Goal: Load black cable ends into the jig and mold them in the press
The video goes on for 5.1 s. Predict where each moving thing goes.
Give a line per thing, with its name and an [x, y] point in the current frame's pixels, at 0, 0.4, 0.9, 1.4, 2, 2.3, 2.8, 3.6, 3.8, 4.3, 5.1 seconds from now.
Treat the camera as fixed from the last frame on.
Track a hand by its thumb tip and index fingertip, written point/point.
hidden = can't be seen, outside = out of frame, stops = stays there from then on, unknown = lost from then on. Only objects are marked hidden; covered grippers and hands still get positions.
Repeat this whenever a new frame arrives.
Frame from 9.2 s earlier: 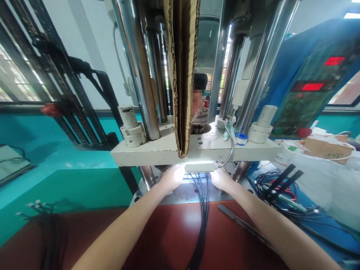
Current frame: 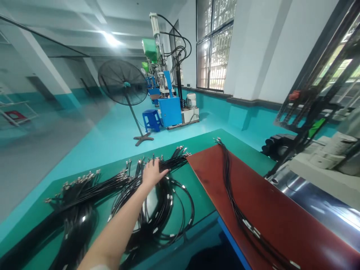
bundle of black cables with metal connectors: [163, 176] [164, 170] [161, 160] [249, 197] [290, 226] [299, 236] [294, 233] [298, 236] [301, 239] [290, 232] [294, 233]
left hand: [168, 170]/[161, 161] [163, 169]/[159, 163] [153, 159]/[152, 159] [240, 181]/[248, 186] outside outside unknown

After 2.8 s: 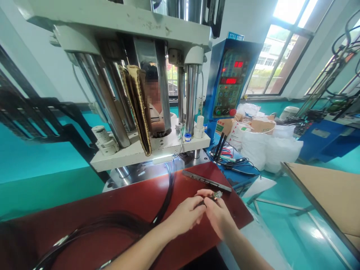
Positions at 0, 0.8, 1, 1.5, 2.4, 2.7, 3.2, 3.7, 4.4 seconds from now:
long metal jig bar: [207, 181] [207, 181] [207, 181] [207, 181] [207, 181] [204, 180] [216, 182] [212, 178] [219, 181]
bundle of black cables with metal connectors: [115, 223] [120, 219] [122, 218] [121, 219] [121, 217] [118, 217] [120, 219] [121, 218] [125, 216]
left hand: [206, 208]/[208, 215] [206, 194]/[207, 203] [205, 189]/[203, 196] [207, 195]/[207, 197] [212, 193]/[209, 194] [212, 195]/[208, 194] [217, 200]/[212, 202] [214, 200]/[211, 204] [216, 199]/[210, 201]
right hand: [205, 197]/[201, 193] [213, 188]/[212, 189] [213, 190]/[212, 191] [206, 177]/[199, 178] [211, 178]/[205, 168] [227, 195]/[221, 192] [224, 191]/[220, 204] [216, 192]/[213, 200] [223, 195]/[216, 196]

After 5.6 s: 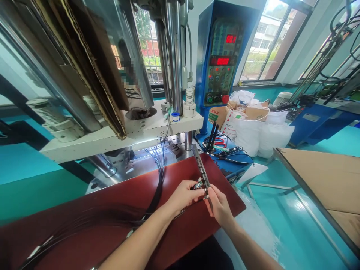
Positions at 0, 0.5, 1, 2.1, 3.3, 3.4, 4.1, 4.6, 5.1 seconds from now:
bundle of black cables with metal connectors: [104, 221] [103, 222] [101, 222] [104, 219] [103, 219] [103, 219] [101, 217] [103, 216] [103, 214]
left hand: [206, 190]/[199, 195] [203, 187]/[198, 188] [201, 186]/[199, 188] [197, 180]/[195, 187] [194, 170]/[192, 178] [197, 174]/[191, 180] [184, 164]/[185, 165] [191, 169]/[189, 178] [190, 167]/[188, 176]
right hand: [208, 187]/[204, 194] [209, 187]/[204, 178] stops

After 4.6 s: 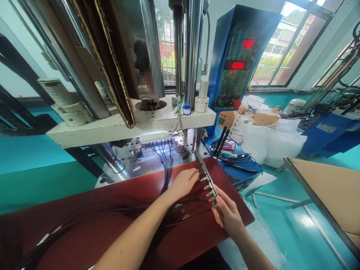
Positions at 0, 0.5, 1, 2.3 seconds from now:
long metal jig bar: [208, 180] [208, 181] [204, 182] [201, 179]
bundle of black cables with metal connectors: [111, 212] [111, 210] [108, 212] [102, 211]
left hand: [199, 173]/[196, 182] [199, 171]/[196, 180] [198, 172]/[194, 180] [192, 171]/[190, 176]
right hand: [218, 196]/[211, 185] [216, 196]/[210, 185] [212, 197]/[207, 185] [210, 197]/[204, 184]

